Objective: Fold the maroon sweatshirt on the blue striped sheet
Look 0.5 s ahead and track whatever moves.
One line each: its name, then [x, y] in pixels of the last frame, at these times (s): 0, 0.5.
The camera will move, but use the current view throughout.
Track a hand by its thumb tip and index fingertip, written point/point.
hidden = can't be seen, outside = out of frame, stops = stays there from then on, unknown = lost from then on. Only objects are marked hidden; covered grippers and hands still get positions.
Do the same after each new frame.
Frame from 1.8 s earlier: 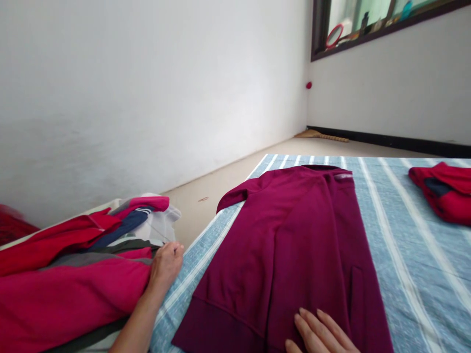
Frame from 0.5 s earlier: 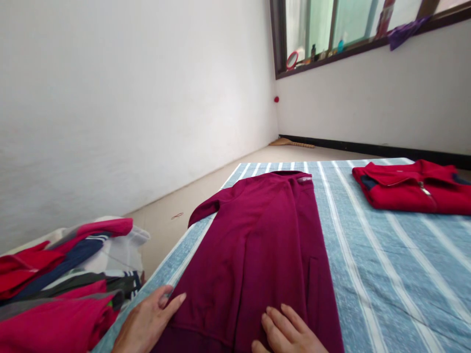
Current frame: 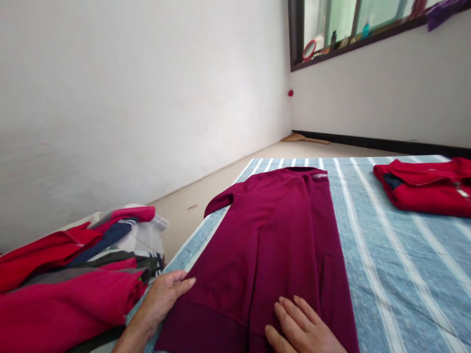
left hand: [200, 279]/[195, 286] [193, 308]/[203, 296]
right hand: [279, 346]/[267, 326] outside/[268, 336]

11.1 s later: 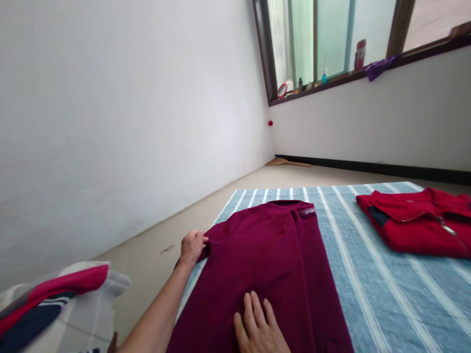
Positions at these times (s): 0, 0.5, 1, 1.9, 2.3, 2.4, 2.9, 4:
maroon sweatshirt: [265, 279] outside outside outside outside outside outside outside
left hand: [202, 232]/[205, 237] [168, 278]/[166, 287] [226, 279]/[222, 265] [230, 279]/[223, 265] [223, 283]/[222, 270] [217, 289]/[217, 275] outside outside

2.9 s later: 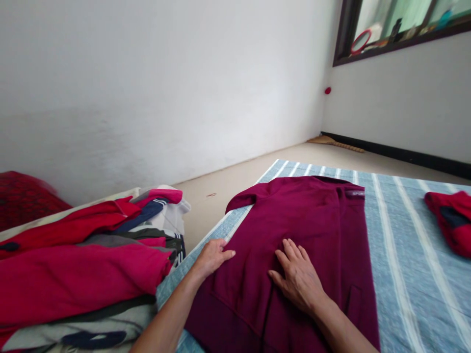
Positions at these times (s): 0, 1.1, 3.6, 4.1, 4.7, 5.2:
maroon sweatshirt: [298, 260] [316, 254] [313, 229] [314, 227] [310, 228] [307, 226]
left hand: [235, 250]/[232, 251] [273, 307]/[283, 286] [276, 200]/[270, 199] [273, 197]/[266, 201] [263, 189]/[256, 188] [242, 187]/[244, 186]
right hand: [272, 271]/[275, 254] [280, 270]/[276, 251] [269, 263]/[272, 249] [269, 262]/[272, 249] [267, 260]/[271, 250] [264, 262]/[270, 250]

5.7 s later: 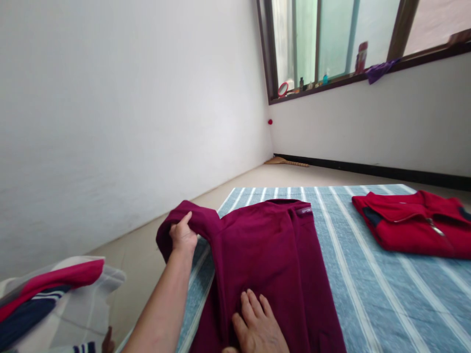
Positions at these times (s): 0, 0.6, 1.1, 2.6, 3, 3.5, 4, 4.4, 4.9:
maroon sweatshirt: [265, 275] [289, 275] [285, 277] [288, 270] [287, 262] [288, 257] stops
left hand: [195, 207]/[189, 206] [310, 277]/[315, 254] [253, 275]/[253, 257] [274, 228]/[275, 222] [268, 218]/[270, 216] [263, 206]/[260, 206] [262, 206]/[258, 206] [261, 206]/[257, 206] [263, 201]/[259, 205]
right hand: outside/[231, 318] [221, 348]/[220, 308] outside/[226, 319] [339, 243]/[347, 242] [348, 239]/[359, 249] [344, 234]/[361, 248] unknown

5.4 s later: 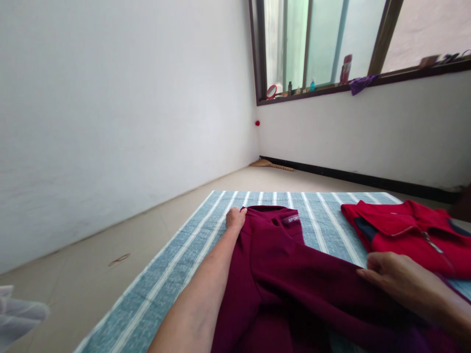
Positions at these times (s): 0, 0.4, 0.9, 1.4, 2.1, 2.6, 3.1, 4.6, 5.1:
maroon sweatshirt: [274, 281] [272, 280] [271, 280] [270, 282] [271, 288] [272, 330] outside outside outside
left hand: [245, 210]/[241, 213] [246, 210]/[242, 215] [244, 211]/[242, 216] [242, 224]/[238, 233] [255, 230]/[259, 229] outside unknown
right hand: [358, 269]/[375, 283] [354, 273]/[367, 284] [358, 277]/[368, 284] [373, 280]/[376, 286] [372, 275]/[380, 287] [356, 263]/[357, 261] [290, 323]/[270, 303] [279, 287]/[274, 269] [288, 283]/[274, 270]

